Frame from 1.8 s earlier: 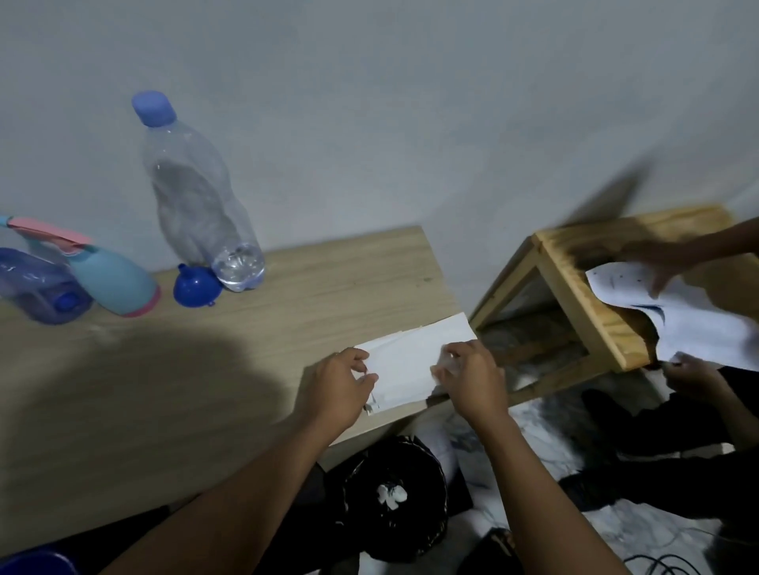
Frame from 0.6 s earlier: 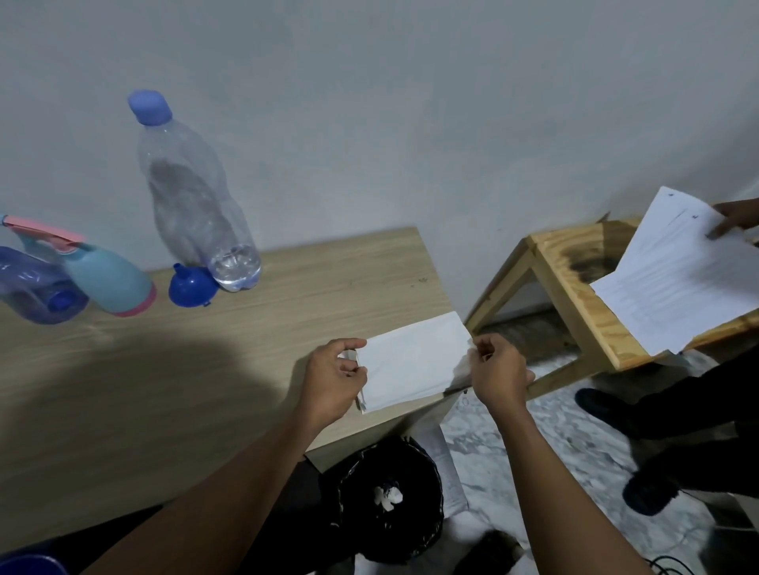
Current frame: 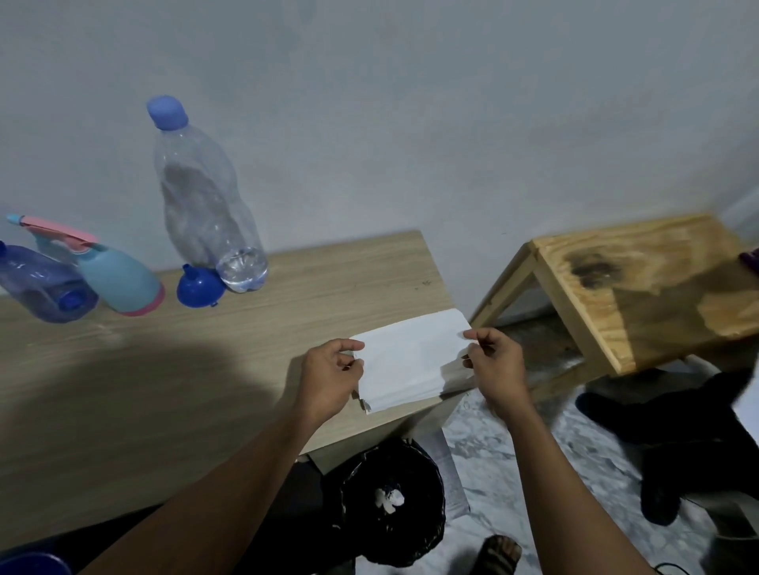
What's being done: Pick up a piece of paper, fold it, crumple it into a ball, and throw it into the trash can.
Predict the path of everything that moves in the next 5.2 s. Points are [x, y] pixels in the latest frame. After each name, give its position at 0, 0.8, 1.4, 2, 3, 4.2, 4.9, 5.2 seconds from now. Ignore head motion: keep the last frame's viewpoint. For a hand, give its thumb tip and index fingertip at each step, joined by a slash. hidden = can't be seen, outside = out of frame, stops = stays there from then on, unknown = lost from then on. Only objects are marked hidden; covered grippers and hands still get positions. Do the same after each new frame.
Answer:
white paper towel sheet: [412, 353] [263, 317] [71, 381] [21, 377] outside [55, 400] [77, 397] [123, 387]
left hand: [358, 363]/[360, 349] [181, 326]/[177, 288] outside outside outside outside [0, 403]/outside [68, 386]/[53, 359]
right hand: [475, 346]/[464, 338] [324, 317]/[329, 317] [76, 362]/[75, 338] outside outside outside [17, 389]/[26, 354] [76, 379]/[88, 344]

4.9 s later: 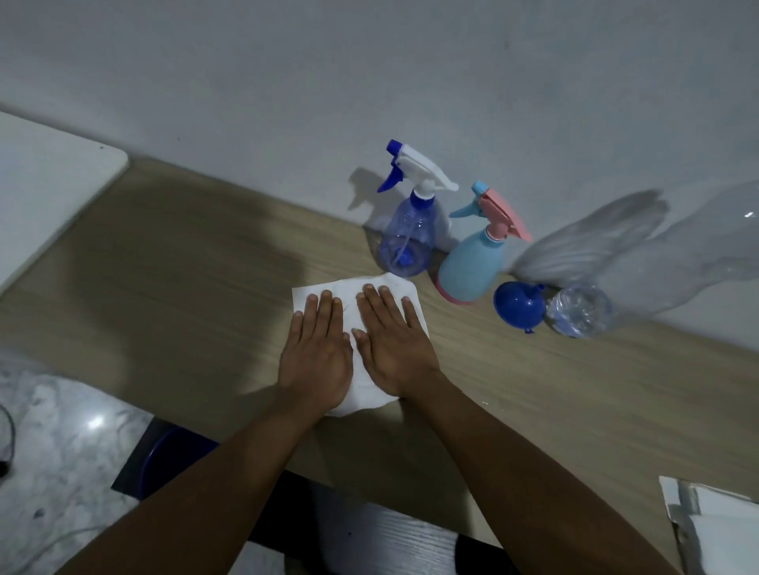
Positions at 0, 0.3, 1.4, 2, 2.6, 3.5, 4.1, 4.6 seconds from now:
white paper towel sheet: [359, 343] [405, 358] [594, 451] [560, 502] [411, 377] [345, 340] [341, 363] [395, 415]
left hand: [343, 334]/[330, 303] [394, 350]/[384, 312] [579, 437]/[584, 393] [542, 485]/[543, 437] [396, 372]/[397, 331] [314, 345]/[325, 304] [317, 373]/[327, 345] [373, 402]/[388, 393]
right hand: [360, 330]/[364, 294] [408, 349]/[414, 313] [596, 446]/[617, 414] [562, 491]/[587, 451] [416, 370]/[431, 333] [365, 339]/[369, 296] [356, 374]/[345, 340] [408, 424]/[404, 400]

